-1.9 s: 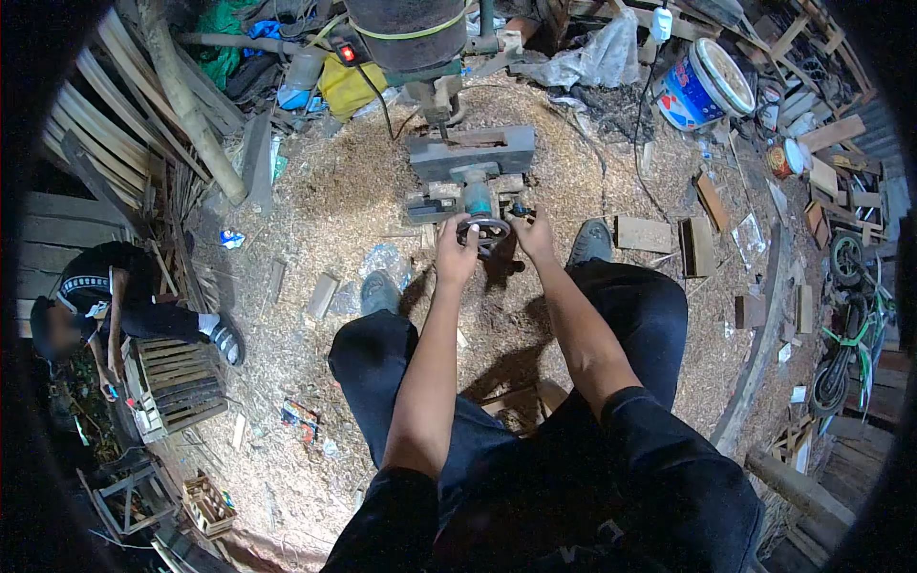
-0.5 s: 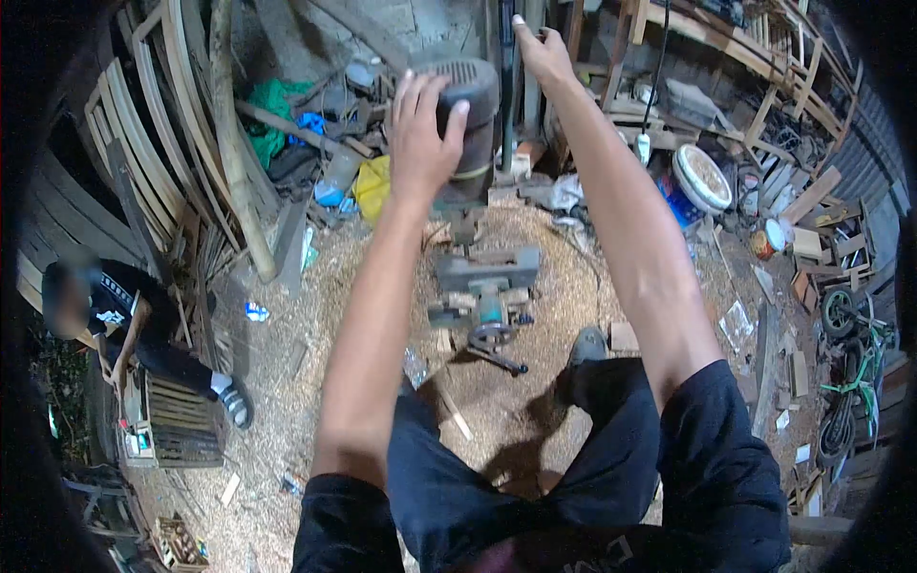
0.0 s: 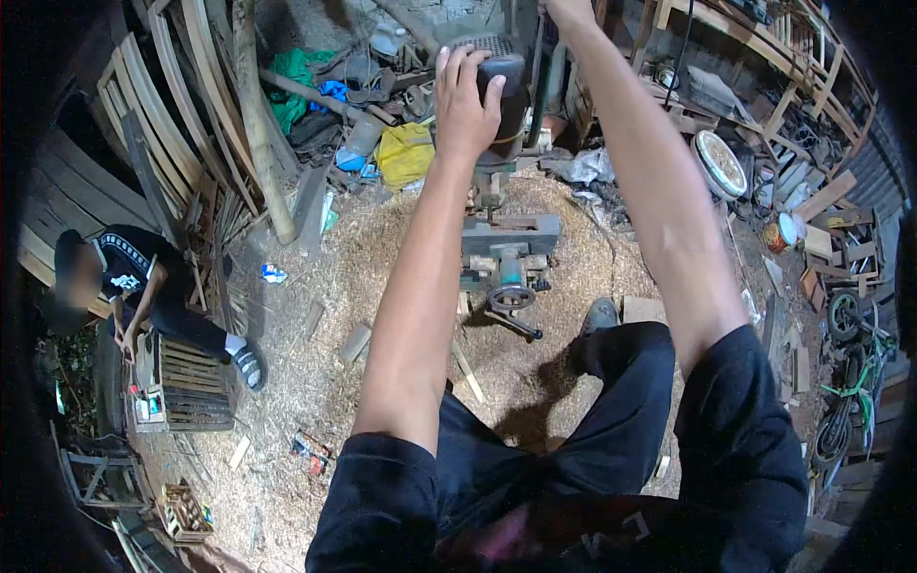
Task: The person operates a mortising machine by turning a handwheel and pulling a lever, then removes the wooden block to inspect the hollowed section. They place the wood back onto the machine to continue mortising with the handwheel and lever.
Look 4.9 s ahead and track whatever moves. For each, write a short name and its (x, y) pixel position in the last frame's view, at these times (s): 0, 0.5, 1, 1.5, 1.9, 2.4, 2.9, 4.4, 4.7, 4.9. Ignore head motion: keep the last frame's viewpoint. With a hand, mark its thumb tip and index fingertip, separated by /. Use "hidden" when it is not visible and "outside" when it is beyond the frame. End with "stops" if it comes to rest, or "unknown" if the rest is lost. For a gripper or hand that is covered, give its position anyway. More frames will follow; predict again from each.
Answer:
long teal feed lever: (540, 64) (551, 153) (539, 206) (535, 230) (536, 231) (539, 112) (539, 112) (538, 83) (539, 89) (551, 103)
short black lever with ball knob: (514, 324) (514, 324) (514, 324) (514, 324) (514, 324) (514, 324) (534, 302) (518, 325) stops
left hand: (498, 78)/(483, 51) (501, 162)/(476, 119) (499, 289)/(497, 269) (505, 302)/(496, 277) (506, 301)/(497, 277) (513, 299)/(504, 283) (513, 286)/(505, 287) (508, 61)/(489, 49) (513, 73)/(494, 55) (506, 88)/(488, 59)
right hand: outside (590, 111)/(562, 144) (542, 242)/(551, 241) (526, 284)/(536, 284) (535, 284)/(547, 265) (560, 121)/(561, 124) (531, 291)/(546, 283) outside/(525, 20) outside/(539, 20) (578, 20)/(552, 42)

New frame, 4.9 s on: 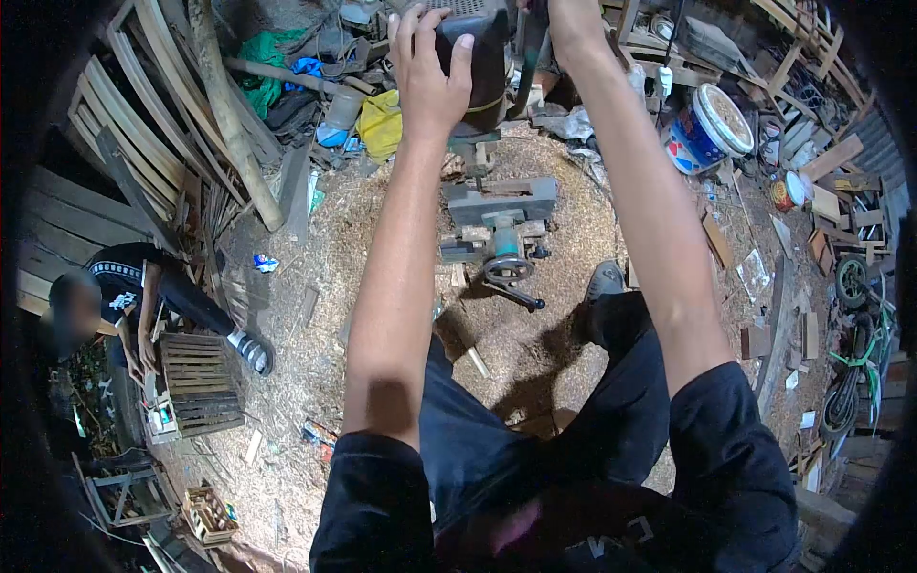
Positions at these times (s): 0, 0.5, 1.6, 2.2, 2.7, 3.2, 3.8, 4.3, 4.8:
long teal feed lever: (532, 54) (533, 112) (531, 194) (532, 191) (520, 59) stops
left hand: (474, 41)/(449, 10) (457, 175)/(445, 142) (506, 292)/(505, 283) (503, 265)/(501, 248) (496, 265)/(493, 252) (492, 266)/(492, 257) (492, 267)/(492, 256) (492, 265)/(491, 256) (442, 172)/(411, 134)
right hand: outside (580, 104)/(553, 130) (531, 269)/(545, 252) (531, 263)/(542, 238) (547, 35)/(552, 28) (544, 281)/(544, 300) (535, 277)/(542, 292) (548, 276)/(544, 296) (544, 241)/(542, 252)

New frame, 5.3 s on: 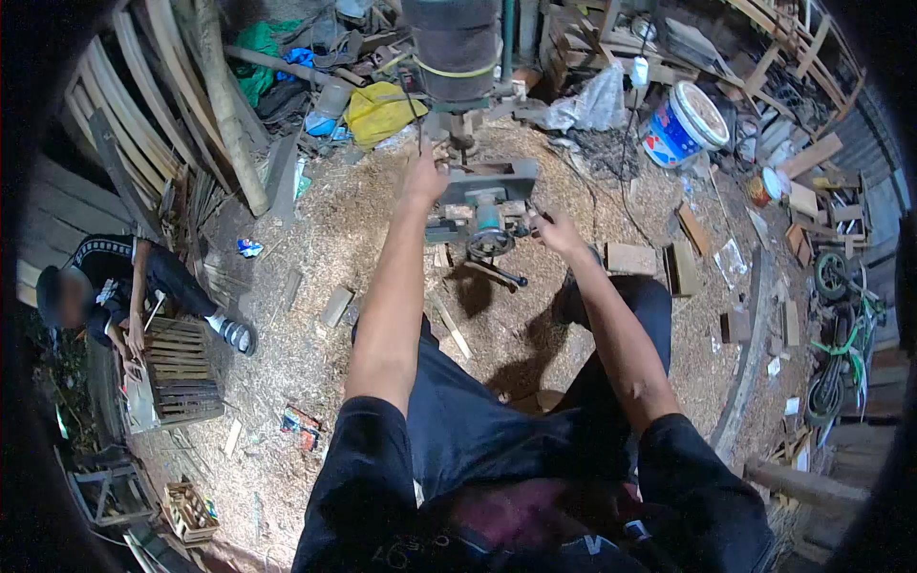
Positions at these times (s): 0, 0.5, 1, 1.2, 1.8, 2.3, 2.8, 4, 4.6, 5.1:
long thin wooden stick: (644, 269) (644, 269) (644, 269) (644, 269) (715, 274) (657, 155) (544, 194) (539, 214) (546, 216) (541, 160)
left hand: (445, 167)/(430, 144) (525, 240)/(519, 227) (572, 239)/(573, 234) (606, 260)/(608, 255) (609, 263)/(610, 259) (626, 200)/(620, 177) (493, 232)/(498, 217) (485, 201)/(492, 172) (491, 204)/(495, 176) (484, 204)/(480, 180)
right hand: (532, 215)/(532, 220) (568, 259)/(570, 266) (633, 286)/(632, 296) (656, 305)/(656, 313) (665, 299)/(663, 299) (588, 242)/(581, 236) (524, 214)/(528, 176) (508, 190)/(505, 179) (516, 186)/(512, 174) (506, 165)/(505, 158)

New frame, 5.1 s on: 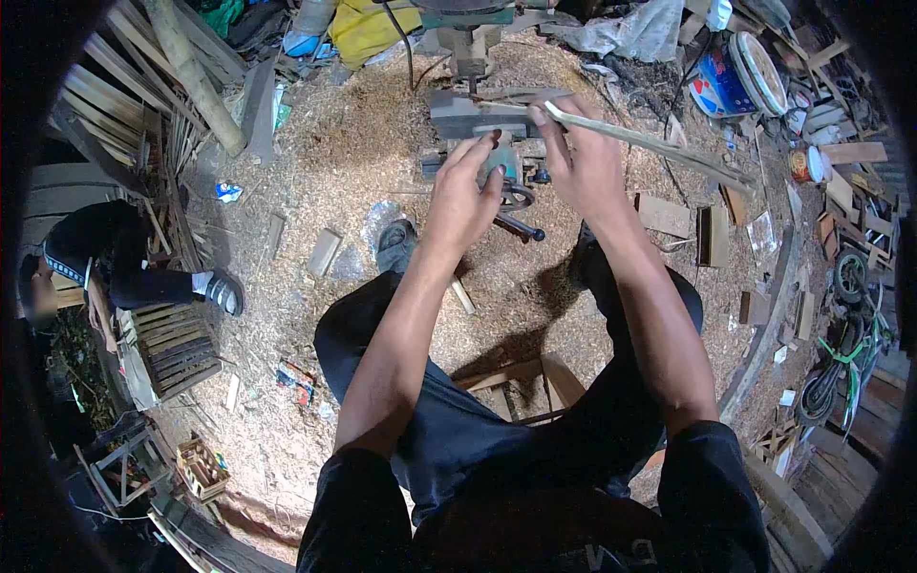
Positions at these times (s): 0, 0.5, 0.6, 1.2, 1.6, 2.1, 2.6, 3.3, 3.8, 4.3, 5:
long thin wooden stick: (602, 127) (579, 128) (599, 109) (560, 181) (553, 169) (595, 118) (652, 83) (673, 77) (649, 82) (639, 68) (627, 66)
left hand: (499, 169)/(495, 133) (493, 169)/(487, 132) (495, 170)/(490, 135) (502, 177)/(498, 145) (492, 167)/(490, 136) (491, 173)/(488, 140) (503, 170)/(500, 134) (511, 175)/(507, 141) (516, 175)/(513, 139) (489, 165)/(483, 129) (478, 166)/(471, 128)
right hand: (538, 119)/(538, 106) (528, 115)/(529, 105) (546, 111)/(546, 99) (530, 139)/(531, 117) (518, 126)/(517, 95) (550, 93)/(547, 84) (607, 80)/(604, 71) (640, 72)/(638, 74) (630, 73)/(629, 66) (605, 65)/(608, 59) (583, 78)/(586, 73)

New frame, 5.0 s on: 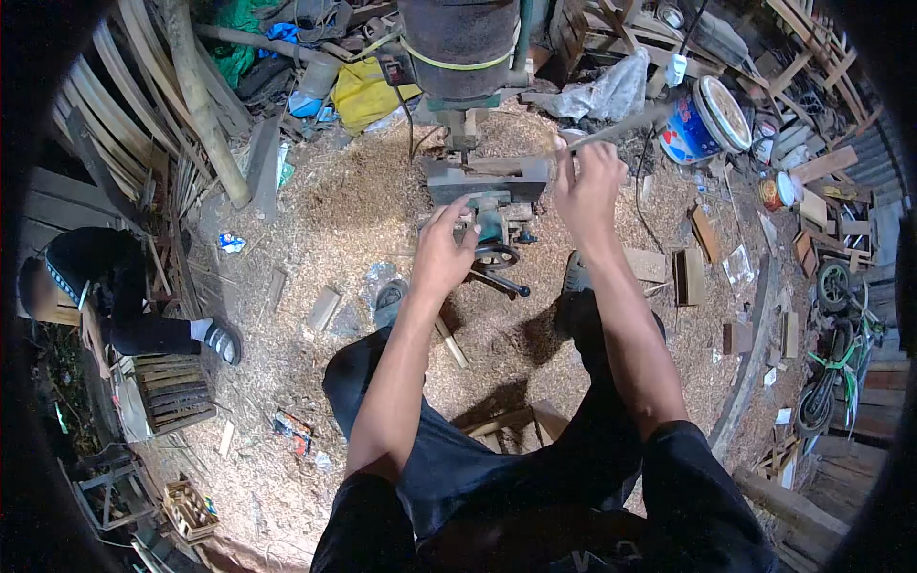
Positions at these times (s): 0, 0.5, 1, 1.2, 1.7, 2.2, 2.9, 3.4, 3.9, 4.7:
long thin wooden stick: (590, 138) (645, 171) (642, 228) (647, 238) (658, 228) (658, 219) (586, 255) stops
left hand: (472, 229)/(466, 197) (481, 226)/(474, 194) (536, 235)/(534, 208) (543, 243)/(543, 214) (544, 243)/(541, 214) (546, 248)/(542, 218) (495, 259)/(489, 231) (483, 261)/(475, 241) (482, 231)/(467, 230) (493, 239)/(468, 234)
right hand: (554, 153)/(556, 148) (605, 156)/(604, 150) (638, 218)/(642, 197) (643, 233)/(649, 211) (651, 228)/(654, 220) (643, 227)/(637, 234) (574, 235)/(576, 233) (497, 254)/(507, 243) (507, 232)/(506, 250) (523, 268)/(527, 290)

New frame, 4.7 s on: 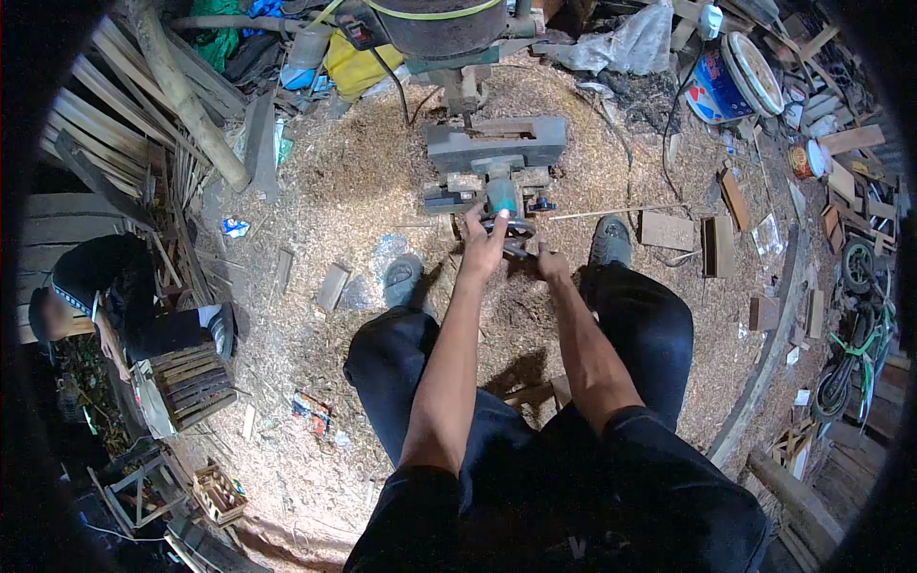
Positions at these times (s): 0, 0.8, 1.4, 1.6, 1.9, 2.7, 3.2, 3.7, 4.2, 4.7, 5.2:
long teal feed lever: (523, 9) (523, 9) (523, 9) (523, 9) (523, 9) outside (550, 120) (548, 120) (545, 133) (540, 145) (536, 144)
left hand: (505, 213)/(477, 207) (498, 211)/(473, 202) (398, 85)/(348, 30) (391, 84)/(348, 27) outside outside (452, 181)/(418, 134) (497, 233)/(495, 216) (485, 240)/(490, 221) (495, 226)/(493, 217) (491, 233)/(497, 214)
right hand: (541, 239)/(546, 261) (559, 200)/(563, 206) (559, 9)/outside outside outside unknown

